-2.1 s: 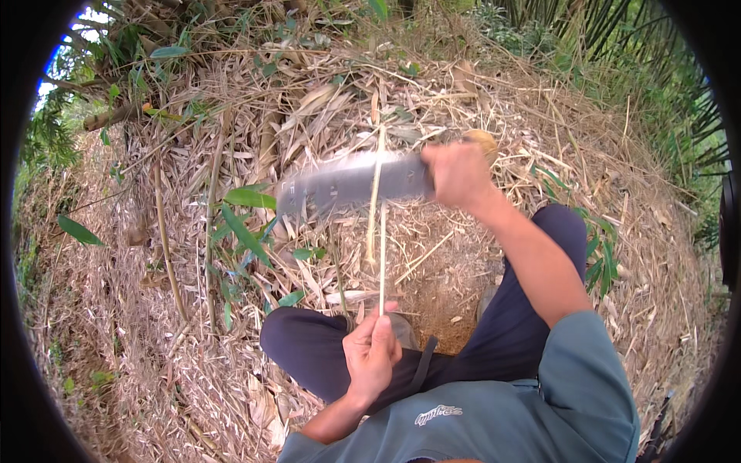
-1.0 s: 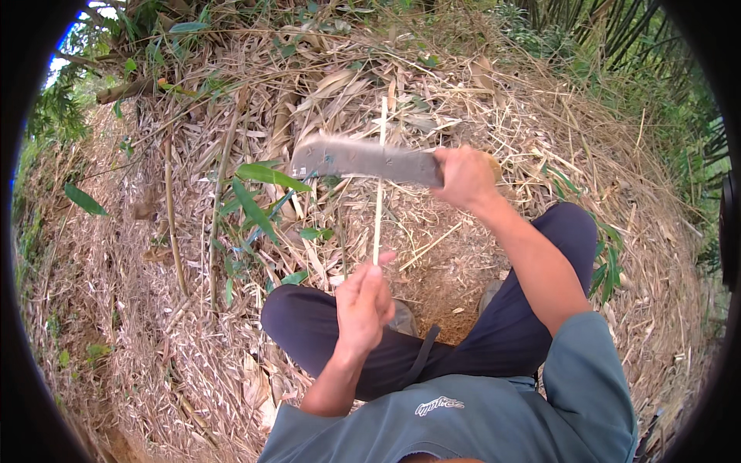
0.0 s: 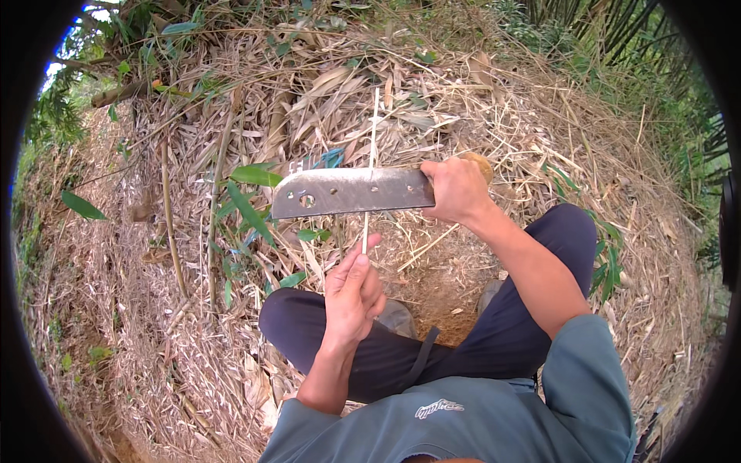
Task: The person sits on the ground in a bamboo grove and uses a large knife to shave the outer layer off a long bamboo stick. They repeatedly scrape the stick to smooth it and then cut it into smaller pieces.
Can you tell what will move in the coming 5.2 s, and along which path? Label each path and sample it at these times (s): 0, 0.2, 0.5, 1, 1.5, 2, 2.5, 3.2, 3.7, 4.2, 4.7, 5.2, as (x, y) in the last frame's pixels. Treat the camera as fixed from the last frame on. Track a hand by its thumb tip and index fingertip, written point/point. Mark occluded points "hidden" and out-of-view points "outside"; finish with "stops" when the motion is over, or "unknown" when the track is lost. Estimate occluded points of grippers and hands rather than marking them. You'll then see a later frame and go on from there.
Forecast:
large knife with wooden handle: (388, 189) (406, 153) (460, 83) (477, 94) (399, 166) (433, 101) (426, 107) (489, 99) (476, 98) (469, 253) (466, 253) (468, 263)
thin shaved bamboo stick: (370, 174) (380, 194) (368, 223) (425, 226) (411, 122) (412, 174) (409, 182) (423, 171) (410, 251) (417, 292) (389, 266) (355, 275)
left hand: (360, 256)/(376, 237) (366, 281)/(383, 262) (352, 322)/(373, 304) (389, 282)/(419, 282) (391, 199)/(400, 198) (398, 239)/(405, 236) (396, 247)/(402, 244) (400, 240)/(406, 236) (402, 270)/(405, 256) (404, 295)/(417, 289) (404, 258)/(412, 254) (356, 269)/(368, 270)
right hand: (425, 201)/(433, 183) (439, 172)/(446, 159) (460, 127)/(466, 134) (443, 128)/(449, 141) (440, 178)/(449, 167) (456, 143)/(463, 133) (450, 152)/(459, 143) (467, 107)/(461, 124) (467, 116)/(466, 129) (489, 260)/(495, 258) (485, 264)/(493, 263) (487, 264)/(497, 265)

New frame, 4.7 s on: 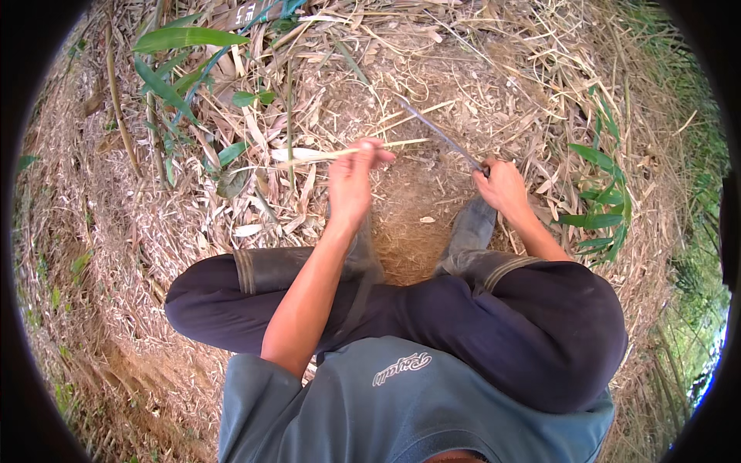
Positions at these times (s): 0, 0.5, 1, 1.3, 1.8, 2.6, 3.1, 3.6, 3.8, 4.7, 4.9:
large knife with wooden handle: (457, 148) (457, 162) (457, 153) (438, 166) (433, 153) (438, 161) (440, 153) (441, 154) (429, 136) (448, 153) (453, 148)
thin shaved bamboo stick: (342, 153) (288, 166) (327, 172) (322, 185) (329, 188) (331, 195) (338, 199) (336, 194) (335, 196) stops
left hand: (366, 145)/(380, 140) (289, 158)/(309, 159) (339, 164)/(351, 160) (336, 174)/(346, 166) (341, 177)/(349, 168) (344, 185)/(352, 178) (345, 190)/(351, 180) (348, 180)/(354, 171) (346, 185)/(353, 176) (338, 193)/(343, 183) (339, 190)/(346, 181)
right hand: (479, 172)/(489, 173) (481, 173)/(494, 178) (479, 177)/(483, 170) (459, 184)/(463, 177) (455, 176)/(457, 167) (464, 177)/(463, 167) (467, 173)/(468, 164) (467, 171)/(470, 167) (456, 167)/(457, 157) (474, 173)/(481, 170) (477, 173)/(482, 170)

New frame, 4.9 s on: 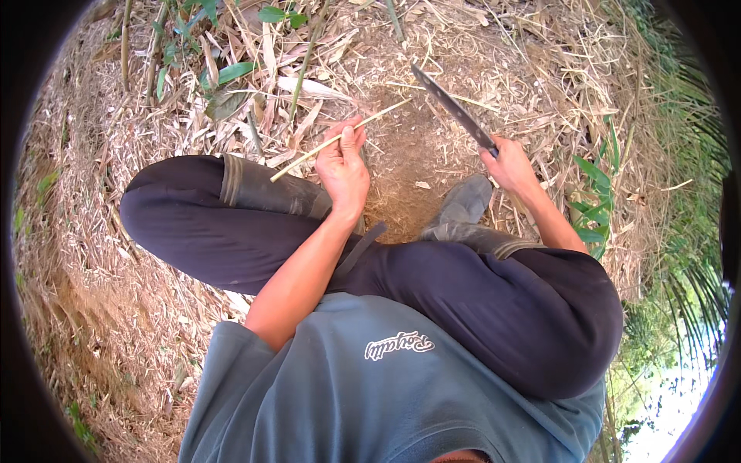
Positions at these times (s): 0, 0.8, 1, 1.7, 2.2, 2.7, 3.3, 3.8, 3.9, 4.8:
large knife with wooden handle: (468, 122) (457, 123) (450, 119) (460, 141) stops
thin shaved bamboo stick: (339, 137) (333, 130) (334, 127) (279, 126) (316, 34) hidden hidden hidden hidden hidden
left hand: (349, 127)/(357, 120) (336, 122)/(346, 117) (341, 118)/(349, 114) (296, 111)/(306, 101) (286, 39)/(326, 21) (200, 136)/(209, 135) (256, 124)/(256, 128) outside outside outside
right hand: (485, 152)/(489, 151) (475, 146)/(478, 145) (464, 140)/(467, 137) (469, 162)/(477, 139) (526, 99)/(511, 94) unknown

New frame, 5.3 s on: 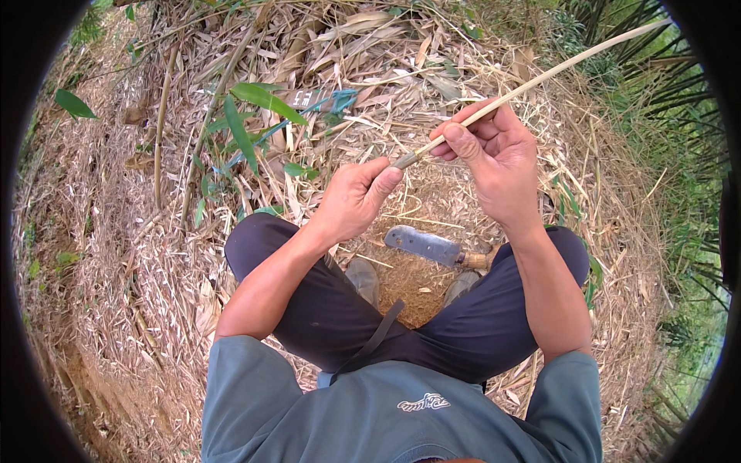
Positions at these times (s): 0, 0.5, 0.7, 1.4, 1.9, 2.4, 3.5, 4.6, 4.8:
large knife with wooden handle: (440, 249) (440, 249) (440, 249) (440, 249) (440, 249) (480, 234) (212, 221) (212, 259) (224, 261)
thin shaved bamboo stick: (533, 82) (517, 79) (536, 88) (232, 192) (179, 268) (202, 297) (206, 282) (205, 274) (201, 273)
short green bamboo tube: (402, 163) (409, 170) (414, 152) (195, 251) (187, 273) (208, 297) (215, 276) (213, 268) (212, 269)
left hand: (401, 171)/(379, 190) (409, 177)/(392, 195) (408, 162)/(392, 177) (224, 240)/(219, 219) (196, 268)/(201, 263) (209, 290)/(211, 289) (214, 273)/(218, 273) (214, 269)/(214, 269) (212, 271)/(213, 270)
right hand: (452, 127)/(454, 120) (447, 128)/(450, 127) (486, 106)/(481, 105) (336, 228)/(313, 215) (427, 222)/(433, 212) (503, 262)/(504, 241) (253, 224)/(252, 208) (237, 262)/(238, 250) (247, 262)/(249, 249)

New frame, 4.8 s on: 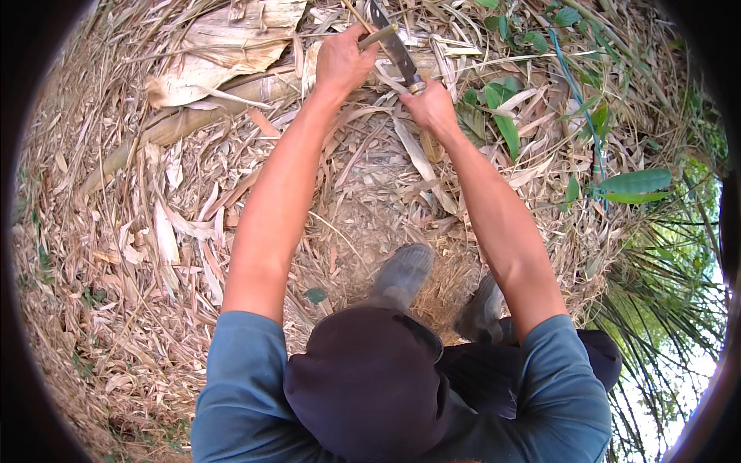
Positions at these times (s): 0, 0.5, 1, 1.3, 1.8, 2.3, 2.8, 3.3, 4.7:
thin shaved bamboo stick: (355, 14) (338, 24) (310, 31) (334, 70) (294, 45) (312, 31) (311, 34) (301, 47) (311, 34)
short green bamboo tube: (376, 37) (355, 44) (348, 57) (368, 92) (343, 62) (347, 57) (348, 61) (347, 69) (352, 61)
left hand: (376, 41)/(372, 37) (371, 39)/(362, 42) (360, 51)/(353, 48) (369, 86)/(367, 82) (348, 56)/(345, 56) (352, 49)/(349, 47) (353, 54)/(355, 47) (356, 59)/(356, 51) (359, 50)/(356, 49)
right hand: (404, 95)/(417, 86) (404, 107)/(418, 94) (403, 104)/(414, 94) (410, 100)/(419, 91) (414, 111)/(424, 102) (407, 98)/(417, 88) (406, 111)/(416, 100) stops

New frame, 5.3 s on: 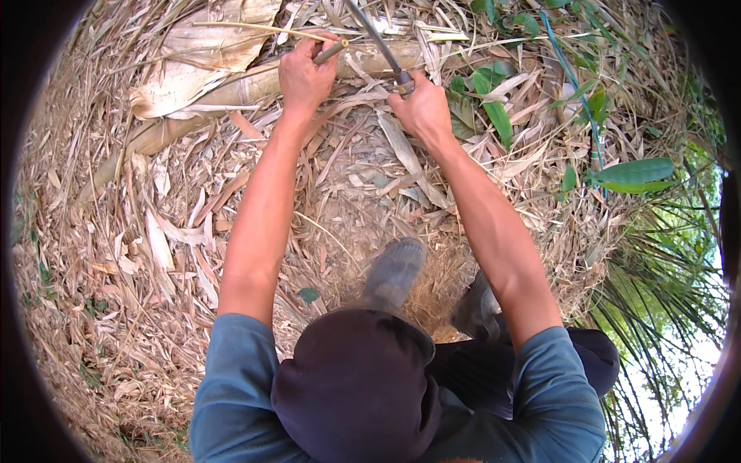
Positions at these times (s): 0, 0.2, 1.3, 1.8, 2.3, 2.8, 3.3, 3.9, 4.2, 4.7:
large knife with wooden handle: (386, 52) (387, 59) (461, 165) (541, 222) stops
thin shaved bamboo stick: (276, 29) (282, 25) (368, 22) (707, 151) (693, 334) (686, 330) (687, 322) (681, 297) (682, 309) (680, 311)
short green bamboo tube: (329, 53) (332, 49) (335, 20) (707, 150) (620, 308) (602, 293) (597, 291) (607, 305) (615, 312) (610, 316)
left hand: (337, 40)/(339, 40) (337, 38)/(333, 38) (383, 18)/(387, 25) (692, 190)/(678, 175) (623, 320)/(607, 303) (609, 308)/(591, 292) (604, 306)/(586, 292) (617, 315)/(601, 299) (623, 322)/(610, 307) (619, 321)/(602, 307)
right hand: (396, 98)/(409, 86) (396, 101)/(408, 88) (484, 192)/(505, 182) (673, 218)/(645, 192) (697, 339)/(693, 323) (683, 333)/(680, 319) (680, 324)/(676, 309) (653, 311)/(642, 299) (664, 318)/(651, 305) (679, 322)/(664, 314)

